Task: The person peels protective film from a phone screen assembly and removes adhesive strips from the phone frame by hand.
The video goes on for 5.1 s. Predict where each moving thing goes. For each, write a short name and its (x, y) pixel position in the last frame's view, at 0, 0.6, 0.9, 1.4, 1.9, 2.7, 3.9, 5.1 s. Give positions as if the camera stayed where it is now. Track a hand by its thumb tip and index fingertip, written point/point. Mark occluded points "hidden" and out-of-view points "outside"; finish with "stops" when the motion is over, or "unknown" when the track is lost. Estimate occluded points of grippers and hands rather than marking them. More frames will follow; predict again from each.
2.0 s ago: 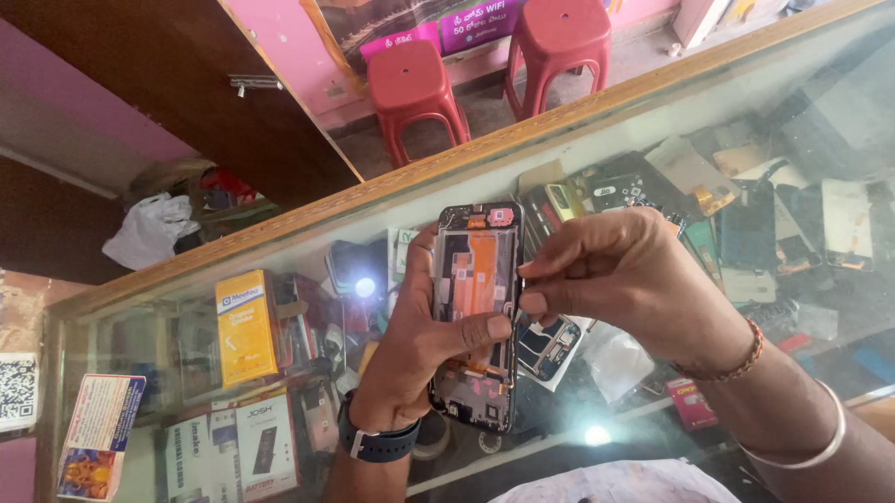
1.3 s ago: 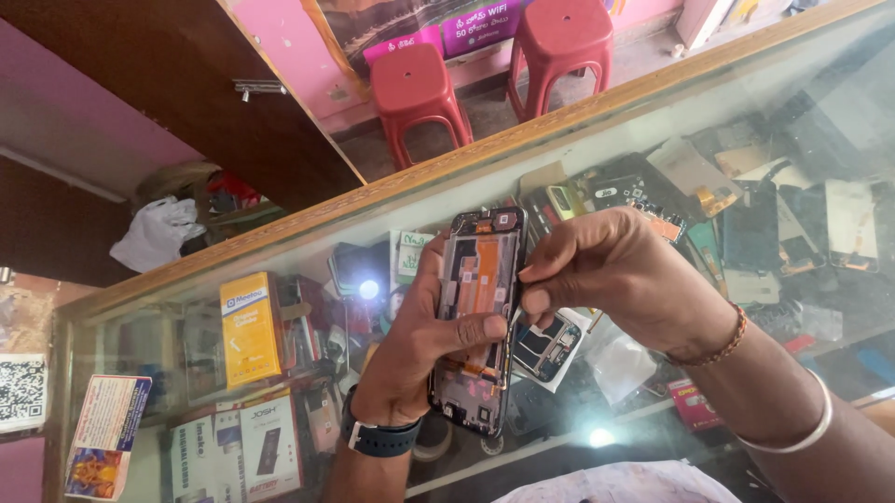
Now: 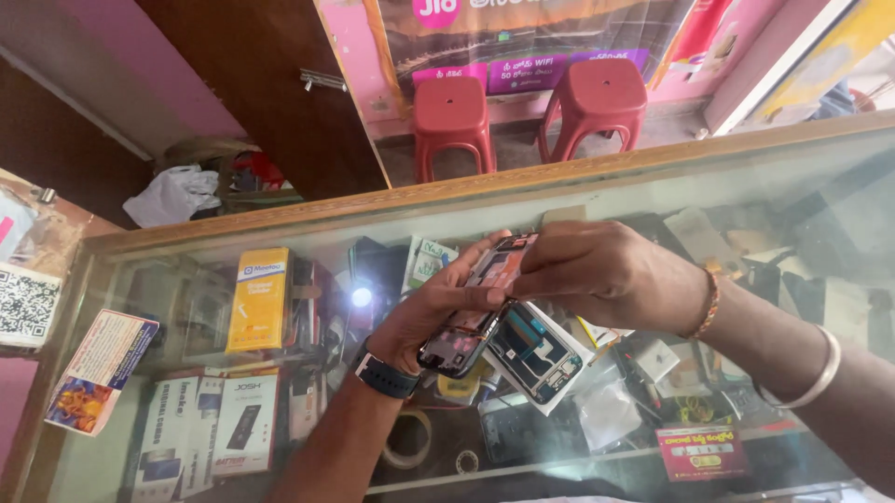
phone screen assembly with orange flex cable: (478, 303) (470, 289) (464, 298) (470, 237) (464, 227) (425, 211) (429, 216) (443, 222)
left hand: (498, 294)/(509, 236) (479, 287)/(475, 216) (470, 276)/(474, 237) (392, 262)/(421, 229) (410, 194)/(428, 192) (387, 194)/(395, 196) (397, 199)/(394, 196) (420, 206)/(401, 184)
right hand: (549, 304)/(514, 292) (556, 340)/(545, 330) (551, 307)/(539, 298) (530, 244)/(531, 241) (516, 213)/(511, 209) (471, 219)/(460, 205) (471, 227)/(461, 212) (466, 238)/(462, 225)

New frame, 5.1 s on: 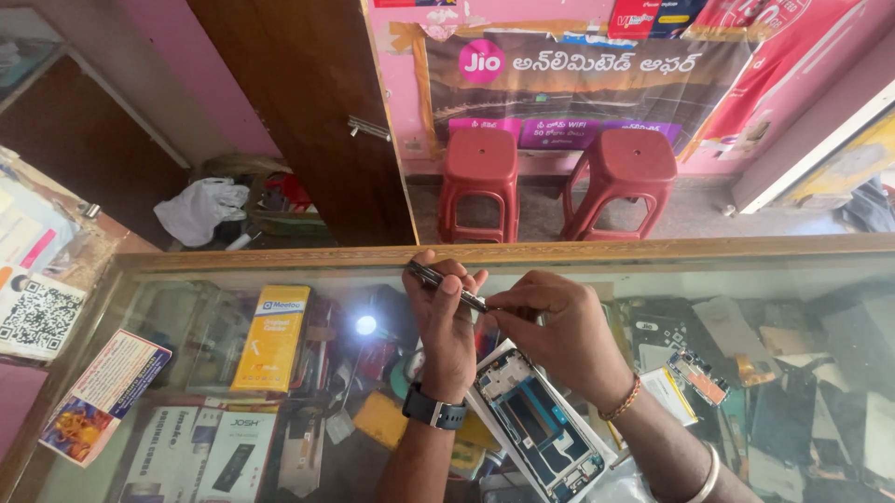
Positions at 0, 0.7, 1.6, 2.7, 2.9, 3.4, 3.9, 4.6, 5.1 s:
phone screen assembly with orange flex cable: (473, 299) (474, 307) (473, 306) (463, 307) (462, 307) (454, 305) (478, 318) (490, 332) (493, 344)
left hand: (452, 280)/(435, 252) (458, 291)/(435, 257) (456, 294)/(433, 256) (457, 308)/(428, 255) (461, 304)/(427, 254) (439, 299)/(422, 253) (428, 298)/(446, 252) (452, 320)/(470, 255) (471, 316)/(469, 263)
right hand: (494, 321)/(492, 307) (493, 319)/(491, 325) (493, 318)/(491, 321) (492, 324)/(488, 329) (495, 326)/(490, 324) (484, 337)/(486, 330) (527, 302)/(506, 293) (504, 335)/(502, 327) (510, 338)/(508, 327)

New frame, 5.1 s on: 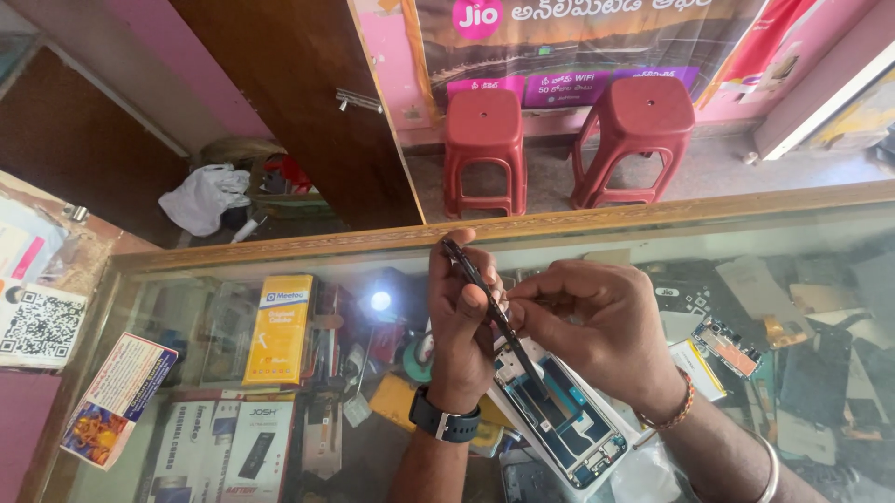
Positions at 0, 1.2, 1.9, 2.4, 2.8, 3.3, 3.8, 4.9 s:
phone screen assembly with orange flex cable: (501, 321) (516, 251) (562, 174) (555, 175) (553, 175) (551, 176) stops
thin adhesive strip: hidden (542, 236) (592, 134) (582, 138) (579, 138) (577, 138) (577, 143) (584, 127)
left hand: (473, 295)/(468, 234) (515, 166)/(514, 176) (579, 92)/(568, 113) (569, 96)/(559, 119) (565, 96)/(557, 116) (567, 94)/(556, 119) (569, 95)/(559, 120) (542, 95)/(569, 102)
right hand: (520, 313)/(517, 300) (561, 199)/(551, 203) (608, 134)/(606, 137) (592, 145)/(592, 143) (590, 146)/(590, 139) (588, 149)/(586, 138) (587, 154)/(587, 142) (607, 125)/(591, 132)

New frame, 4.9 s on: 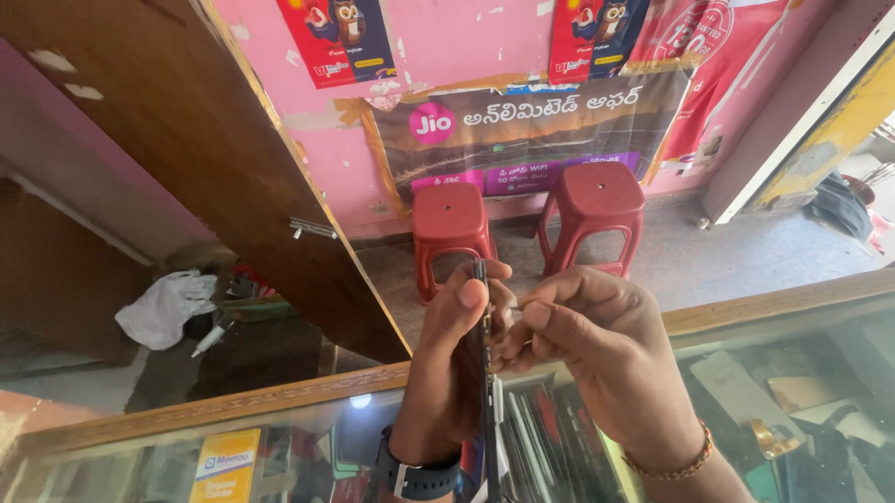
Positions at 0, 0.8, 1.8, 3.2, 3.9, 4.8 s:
phone screen assembly with orange flex cable: (487, 374) (502, 381) (489, 382) (476, 369) (443, 341) (450, 329)
thin adhesive strip: (519, 309) hidden (531, 295) (538, 295) (500, 341) hidden
left hand: (467, 284)/(502, 272) (490, 291)/(519, 276) (506, 294)/(497, 292) (450, 286)/(465, 281) (417, 302)/(407, 266) (433, 290)/(414, 253)
right hand: (543, 307)/(528, 312) (527, 332)/(515, 324) (527, 346)/(526, 331) (549, 318)/(529, 265) (485, 398)/(487, 352) (476, 327)/(472, 334)

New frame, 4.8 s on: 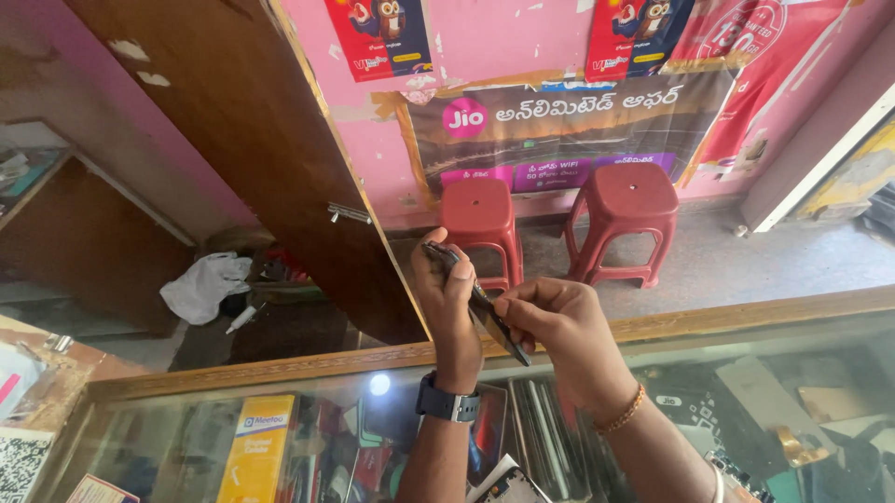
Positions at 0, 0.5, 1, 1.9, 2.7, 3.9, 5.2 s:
phone screen assembly with orange flex cable: (478, 303) (466, 293) (461, 297) (449, 312) (431, 341) (418, 351) (443, 359)
left hand: (464, 265)/(447, 231) (451, 286)/(417, 226) (439, 304)/(417, 221) (386, 321)/(399, 211) (398, 407)/(346, 236) (336, 404)/(331, 243) (371, 407)/(344, 259)
right hand: (502, 301)/(499, 309) (501, 313)/(496, 314) (500, 329)/(500, 330) (507, 344)/(491, 333) (486, 410)/(488, 383) (513, 394)/(490, 373) (475, 432)/(480, 404)

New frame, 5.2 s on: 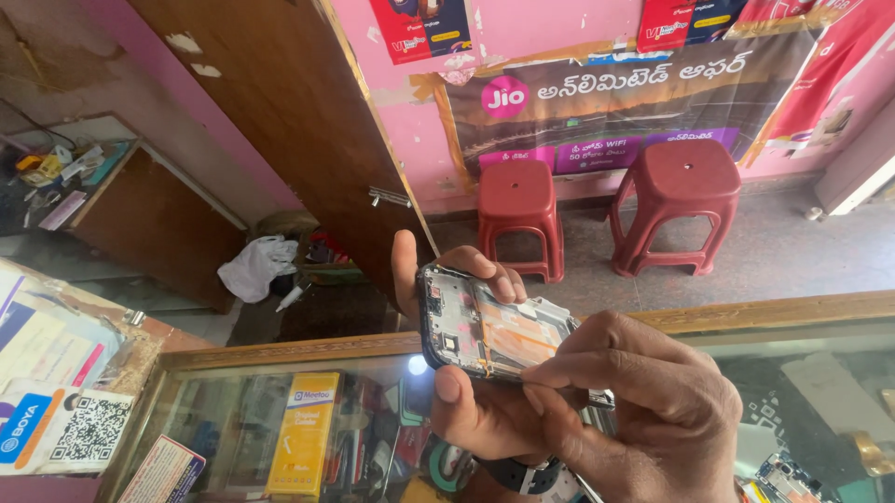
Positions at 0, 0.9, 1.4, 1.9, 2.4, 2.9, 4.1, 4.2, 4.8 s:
phone screen assembly with orange flex cable: (501, 331) (499, 332) (497, 333) (545, 341) (575, 357) (574, 358) (572, 364) (572, 364) (583, 363)
thin adhesive strip: hidden hidden hidden hidden (601, 304) (594, 312) (613, 303) (604, 309) (630, 280)
left hand: (435, 371)/(402, 234) (442, 360)/(401, 243) (447, 359)/(402, 243) (525, 298)/(468, 221) (539, 270)/(518, 221) (554, 272)/(524, 224) (560, 275)/(540, 221) (564, 275)/(543, 221) (574, 267)/(555, 221)
right hand: (532, 404)/(537, 376) (533, 393)/(530, 363) (538, 396)/(529, 370) (583, 366)/(578, 338) (639, 303)/(615, 303) (625, 318)/(610, 316) (668, 297)/(659, 276) (655, 300)/(648, 282) (641, 292)/(625, 272)

